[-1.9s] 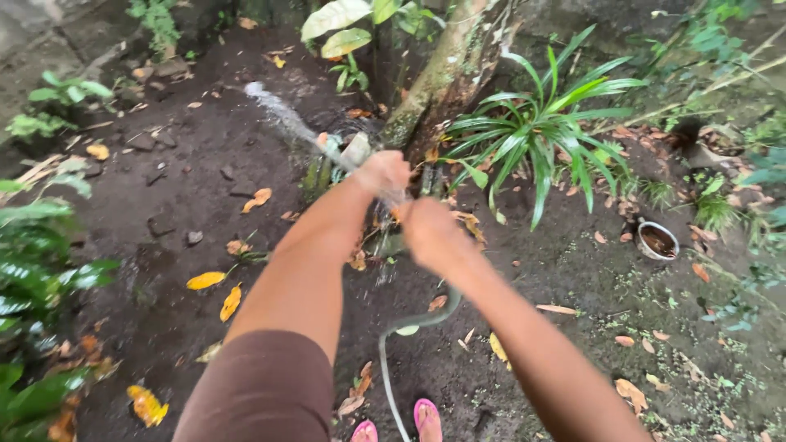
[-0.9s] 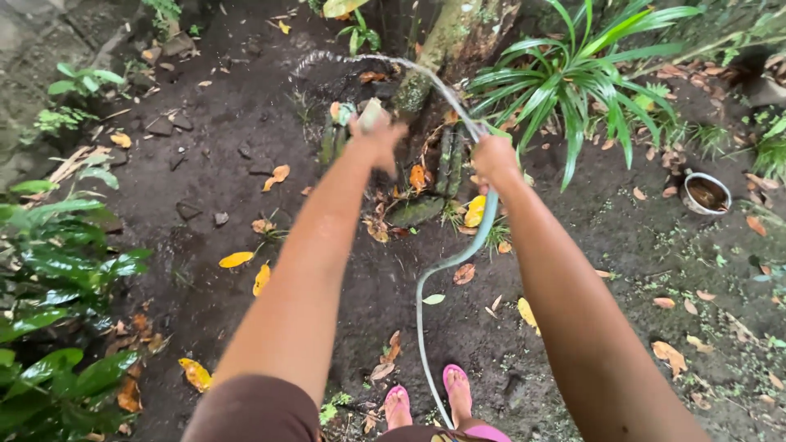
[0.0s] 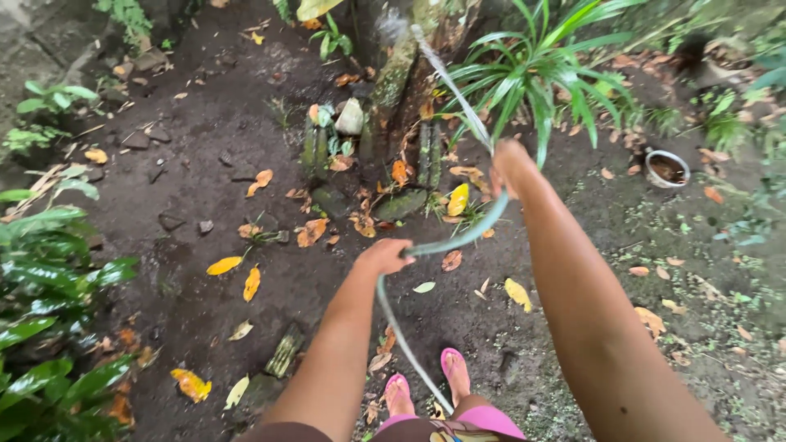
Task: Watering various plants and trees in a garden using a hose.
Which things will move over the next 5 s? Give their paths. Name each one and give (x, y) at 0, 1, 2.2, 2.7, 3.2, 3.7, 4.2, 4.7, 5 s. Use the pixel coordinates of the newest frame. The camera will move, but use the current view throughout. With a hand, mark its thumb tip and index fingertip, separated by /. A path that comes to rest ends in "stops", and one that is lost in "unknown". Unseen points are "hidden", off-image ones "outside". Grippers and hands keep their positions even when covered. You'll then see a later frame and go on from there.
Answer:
light blue garden hose: (452, 243) (480, 275) (518, 284) (513, 271) (556, 277) (604, 296) (589, 285) stops
left hand: (412, 259)/(409, 254) (418, 270)/(399, 268) (456, 289)/(417, 297) (455, 274)/(416, 278) (494, 278)/(464, 271) (533, 300)/(505, 295) (523, 292)/(498, 280) (518, 282)/(492, 278) (522, 286)/(498, 284)
right hand: (498, 153)/(494, 167) (536, 215)/(538, 227) (572, 218)/(569, 225) (568, 206)/(571, 220) (615, 199)/(617, 215) (659, 206)/(661, 222) (647, 199)/(649, 211) (651, 188)/(655, 206) (656, 195)/(655, 210)

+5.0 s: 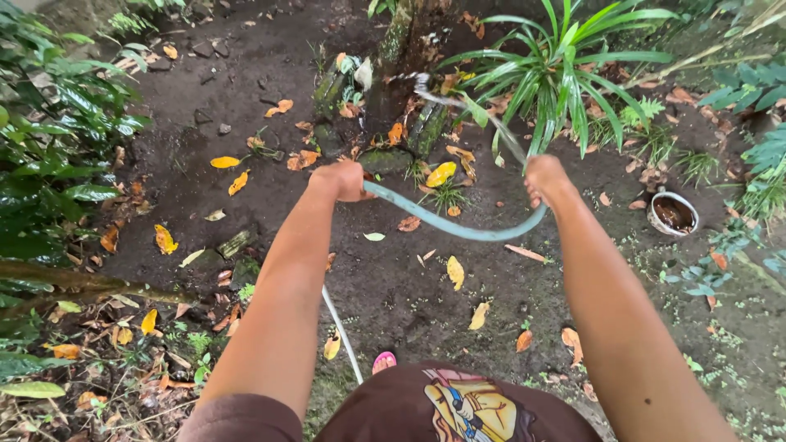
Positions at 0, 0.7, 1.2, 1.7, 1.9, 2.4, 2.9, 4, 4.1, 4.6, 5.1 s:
light blue garden hose: (442, 226) (443, 223) (444, 224) (441, 224) (446, 215) (498, 128) (554, 64) (641, 45) (688, 65) outside outside
left hand: (371, 198)/(357, 194) (372, 197)/(362, 189) (373, 197)/(362, 191) (368, 195)/(358, 190) (369, 185)/(353, 178) (388, 105)/(372, 105) (397, 30)/(377, 34) (460, 9)/(427, 14) (491, 18)/(458, 22) (629, 59)/(579, 58) outside/(641, 73)
right hand: (531, 164)/(524, 177) (530, 162)/(527, 178) (532, 166)/(525, 179) (531, 162)/(525, 180) (538, 150)/(532, 171) outside/(650, 37) outside outside outside outside outside

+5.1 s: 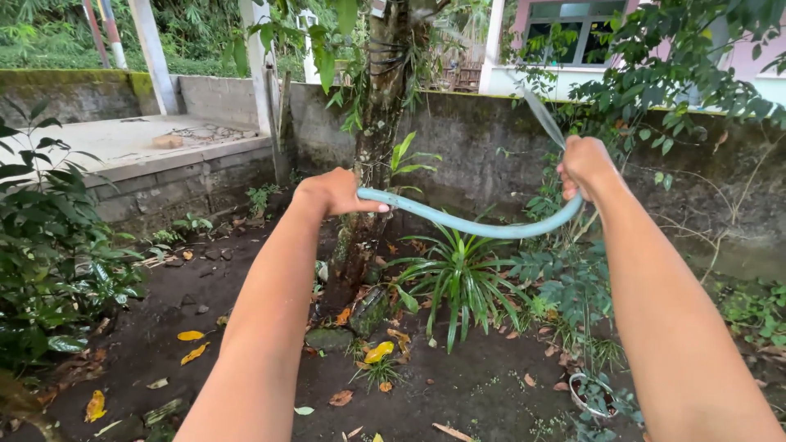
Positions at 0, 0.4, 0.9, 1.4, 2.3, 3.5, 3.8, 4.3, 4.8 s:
light blue garden hose: (467, 226) (464, 222) (462, 222) (452, 220) (448, 217) (433, 218) (418, 221) (403, 219) (408, 224)
left hand: (385, 213)/(339, 207) (378, 209)/(333, 206) (377, 208)/(334, 202) (369, 207)/(325, 203) (366, 204)/(320, 202) (352, 208)/(308, 208) (337, 212)/(292, 213) (321, 214)/(278, 215) (326, 217)/(286, 216)
right hand: (571, 139)/(566, 162) (569, 133)/(561, 157) (565, 135)/(557, 156) (555, 133)/(549, 153) (551, 129)/(546, 150) (533, 127)/(528, 147) (511, 134)/(508, 149) (494, 126)/(490, 144) (497, 131)/(494, 151)

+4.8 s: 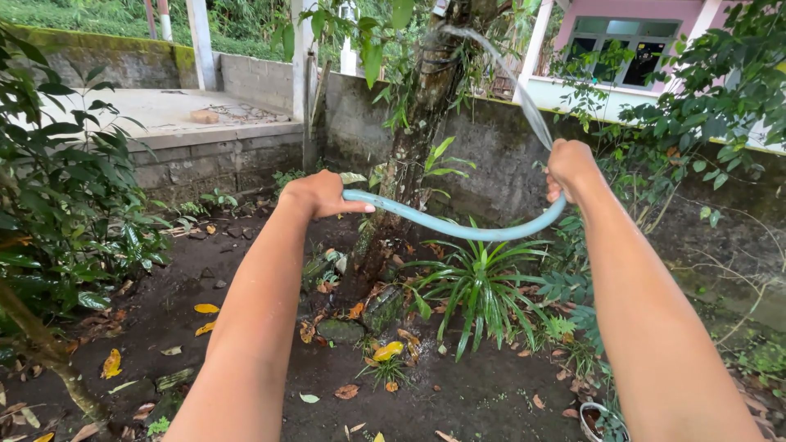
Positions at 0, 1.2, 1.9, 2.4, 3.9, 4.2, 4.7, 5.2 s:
light blue garden hose: (452, 230) (466, 228) (461, 314) (467, 432) outside outside outside outside
left hand: (371, 213)/(329, 206) (386, 214)/(341, 208) (389, 293)/(341, 284) (399, 385)/(363, 362) (418, 404)/(380, 383) (421, 403)/(384, 382) (423, 396)/(390, 381) outside/(373, 441)
right hand: (558, 146)/(552, 165) (585, 149)/(575, 165) (560, 248)/(556, 265) (565, 397)/(560, 411) (585, 424)/(581, 439) (587, 422)/(582, 438) (597, 419)/(591, 435) (596, 420)/(591, 441)

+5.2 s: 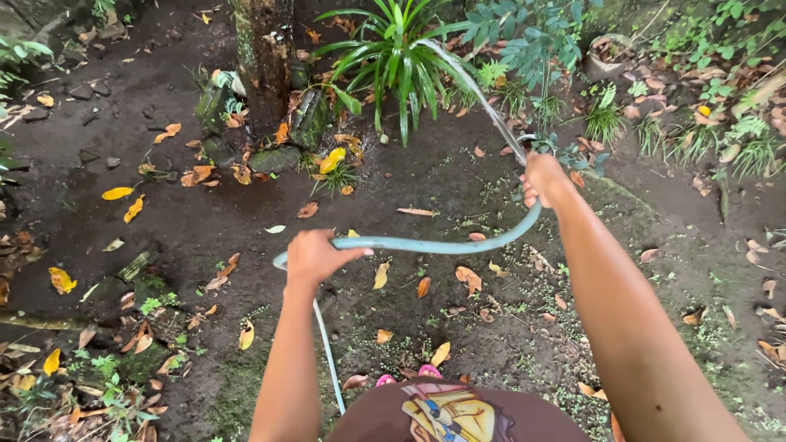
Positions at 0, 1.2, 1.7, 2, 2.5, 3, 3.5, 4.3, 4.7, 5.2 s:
light blue garden hose: (430, 247) (433, 243) (432, 236) (430, 242) (428, 246) (441, 254) (445, 253) (464, 251) stops
left hand: (370, 254)/(333, 254) (353, 228)/(332, 228) (353, 223)/(328, 224) (354, 226)/(327, 228) (353, 230)/(322, 233) (367, 231)/(339, 226) (369, 227)/(340, 226) (390, 222)/(360, 220) stops
right hand: (532, 156)/(528, 176) (534, 169)/(528, 186) (534, 165)/(530, 178) (534, 166)/(528, 179) (528, 175)/(526, 188) (560, 200)/(553, 213) (558, 197)/(552, 210) (576, 191)/(570, 196) (571, 195)/(565, 204) (578, 187)/(567, 191)

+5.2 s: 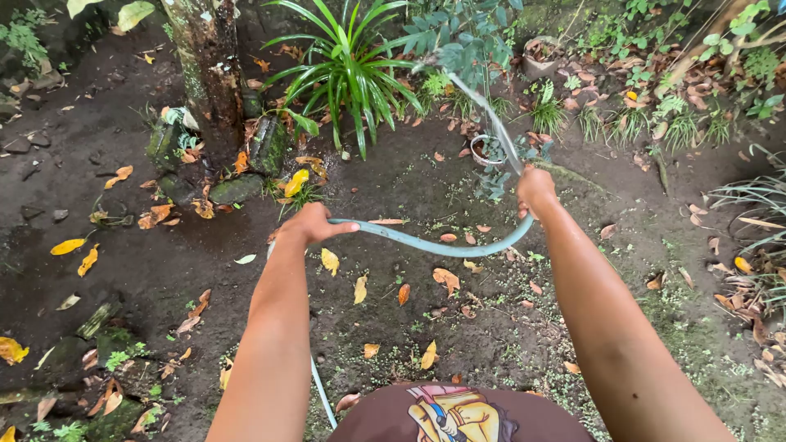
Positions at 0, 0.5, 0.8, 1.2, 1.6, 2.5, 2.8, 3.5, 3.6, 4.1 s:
light blue garden hose: (432, 247) (433, 248) (434, 249) (438, 251) (459, 260) (568, 290) (600, 278) (641, 228) (648, 212) (668, 201)
left hand: (356, 231)/(326, 234) (357, 233)/(327, 236) (359, 234)/(328, 238) (363, 236)/(332, 237) (385, 237)/(354, 232) (501, 249)/(461, 239) (527, 235)/(484, 225) (575, 174)/(531, 166) (579, 165)/(536, 157) (606, 155)/(560, 147)
right hand: (528, 172)/(519, 177) (531, 165)/(523, 186) (532, 166)/(525, 187) (536, 179)/(530, 170) (559, 195)/(552, 210) (689, 253)/(686, 264) (742, 237)/(731, 251) (783, 181)/(769, 199) (784, 170)/(775, 187) outside

